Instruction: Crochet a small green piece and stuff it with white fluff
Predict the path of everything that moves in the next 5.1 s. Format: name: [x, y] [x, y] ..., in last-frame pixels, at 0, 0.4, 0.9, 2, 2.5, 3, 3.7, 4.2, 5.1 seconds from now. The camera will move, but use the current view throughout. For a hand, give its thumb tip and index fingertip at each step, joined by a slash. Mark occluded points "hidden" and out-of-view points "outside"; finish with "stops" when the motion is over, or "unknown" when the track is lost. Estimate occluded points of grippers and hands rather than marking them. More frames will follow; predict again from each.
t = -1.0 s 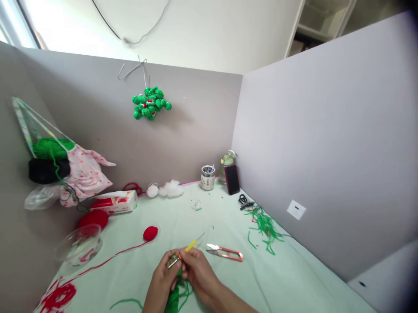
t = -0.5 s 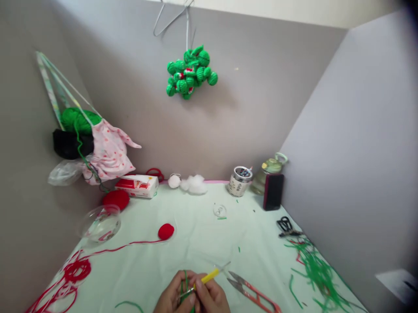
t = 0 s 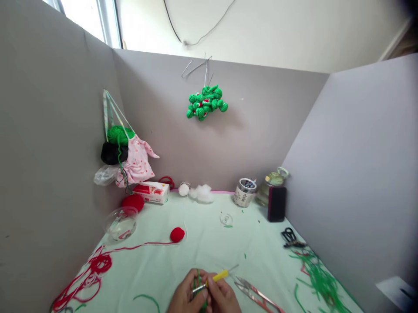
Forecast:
yellow-handled crochet hook: [233, 273] [249, 269] hidden [252, 277] [238, 278] [239, 276] outside [238, 289] [240, 277]
small green crochet piece: [203, 303] [227, 280] outside [226, 291] [212, 291] [205, 285] [196, 286] [201, 290] [204, 294]
loose bundle of green yarn: outside outside [159, 290] [123, 260] stops
left hand: [212, 287]/[210, 281] [194, 267]/[195, 250] [93, 184]/[103, 184] [204, 270]/[220, 280] [212, 288]/[214, 259] [208, 283]/[209, 261] [203, 289]/[200, 264] [203, 282]/[203, 257] [204, 286]/[207, 269]

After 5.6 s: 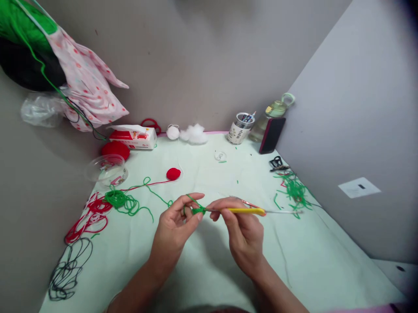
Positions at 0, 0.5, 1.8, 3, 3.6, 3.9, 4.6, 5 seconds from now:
yellow-handled crochet hook: [243, 210] [243, 197] [239, 208] [249, 218] [249, 212] [240, 205] [245, 220] [224, 242]
small green crochet piece: [199, 210] [202, 213] [202, 215] [199, 214] [197, 212] [204, 217] [199, 215] [199, 221]
right hand: [223, 208]/[210, 209] [230, 196]/[220, 202] [220, 206]/[210, 206] [223, 214]/[210, 212] [223, 209]/[212, 209] [220, 204]/[211, 207] [219, 215]/[207, 213] [208, 218]/[198, 214]

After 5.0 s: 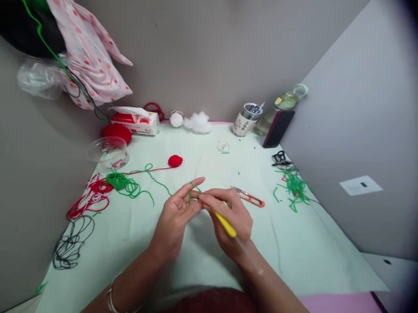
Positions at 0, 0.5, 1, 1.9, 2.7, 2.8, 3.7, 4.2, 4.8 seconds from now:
yellow-handled crochet hook: [225, 224] [244, 190] [233, 223] [250, 194] [217, 232] [236, 224] [237, 198] [236, 209] [236, 206]
right hand: [211, 202]/[201, 197] [223, 190]/[214, 192] [212, 207]/[200, 201] [225, 193]/[215, 193] [210, 208]/[198, 203] [217, 205]/[205, 201] [218, 192]/[209, 194] [215, 202]/[203, 200] [213, 200]/[202, 198]

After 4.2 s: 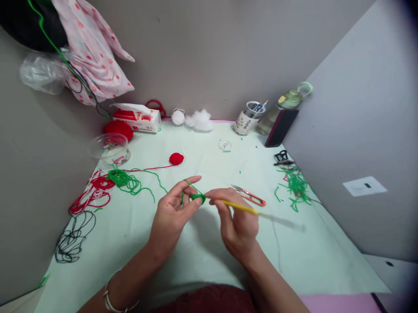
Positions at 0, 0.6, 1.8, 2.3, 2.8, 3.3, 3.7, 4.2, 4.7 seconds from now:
yellow-handled crochet hook: [238, 207] [237, 204] [216, 231] [232, 216] [245, 191] [237, 208] [250, 193] [250, 199] [242, 185]
right hand: [216, 199]/[204, 197] [214, 197]/[204, 194] [211, 204]/[197, 199] [212, 200]/[202, 196] [223, 189]/[213, 191] [216, 203]/[205, 198] [228, 192]/[217, 194] [222, 195]/[212, 193] [229, 184]/[218, 188]

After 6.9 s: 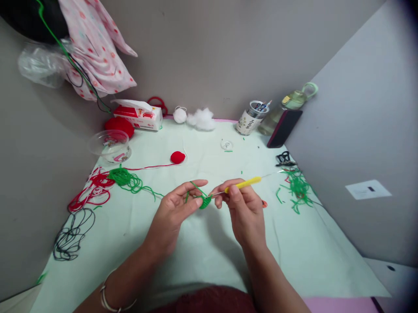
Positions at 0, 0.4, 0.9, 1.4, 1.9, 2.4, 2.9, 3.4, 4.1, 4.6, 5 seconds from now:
yellow-handled crochet hook: [244, 184] [252, 189] [247, 210] [220, 233] [238, 201] [253, 203] [245, 189] [243, 197] [241, 193] [247, 187] [243, 222]
left hand: [204, 196]/[206, 183] [207, 199]/[205, 183] [201, 200]/[202, 184] [201, 200]/[200, 181] [201, 190]/[201, 173] [204, 193]/[203, 175] [209, 201]/[209, 176] [206, 193]/[201, 174] [210, 196]/[206, 175] [204, 195]/[204, 178] [200, 199]/[197, 179]
right hand: [231, 185]/[220, 191] [234, 190]/[222, 194] [224, 203]/[212, 202] [208, 208]/[198, 201] [217, 196]/[206, 198] [229, 197]/[218, 195] [230, 189]/[221, 192] [218, 196]/[207, 195] [221, 191]/[212, 191] [230, 187]/[219, 194] [218, 207]/[207, 208]

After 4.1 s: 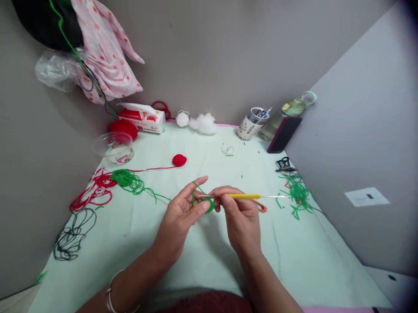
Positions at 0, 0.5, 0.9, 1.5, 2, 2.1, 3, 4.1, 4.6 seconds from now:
yellow-handled crochet hook: [242, 197] [248, 191] [243, 225] [252, 201] [253, 205] [253, 201] [247, 221] [248, 192] [245, 197]
small green crochet piece: [208, 205] [204, 203] [199, 202] [202, 203] [205, 204] [205, 204] [201, 201] [206, 212] [204, 205]
left hand: [211, 199]/[208, 178] [206, 198]/[206, 181] [202, 201]/[199, 182] [205, 201]/[204, 183] [209, 202]/[205, 181] [207, 200]/[204, 181] [205, 203]/[204, 186] [211, 209]/[215, 186] [213, 204]/[212, 186]
right hand: [223, 194]/[214, 194] [231, 191]/[220, 198] [220, 210]/[209, 210] [230, 198]/[218, 202] [228, 200]/[218, 202] [231, 197]/[220, 199] [220, 209]/[208, 206] [234, 192]/[225, 200] [226, 196]/[217, 199]

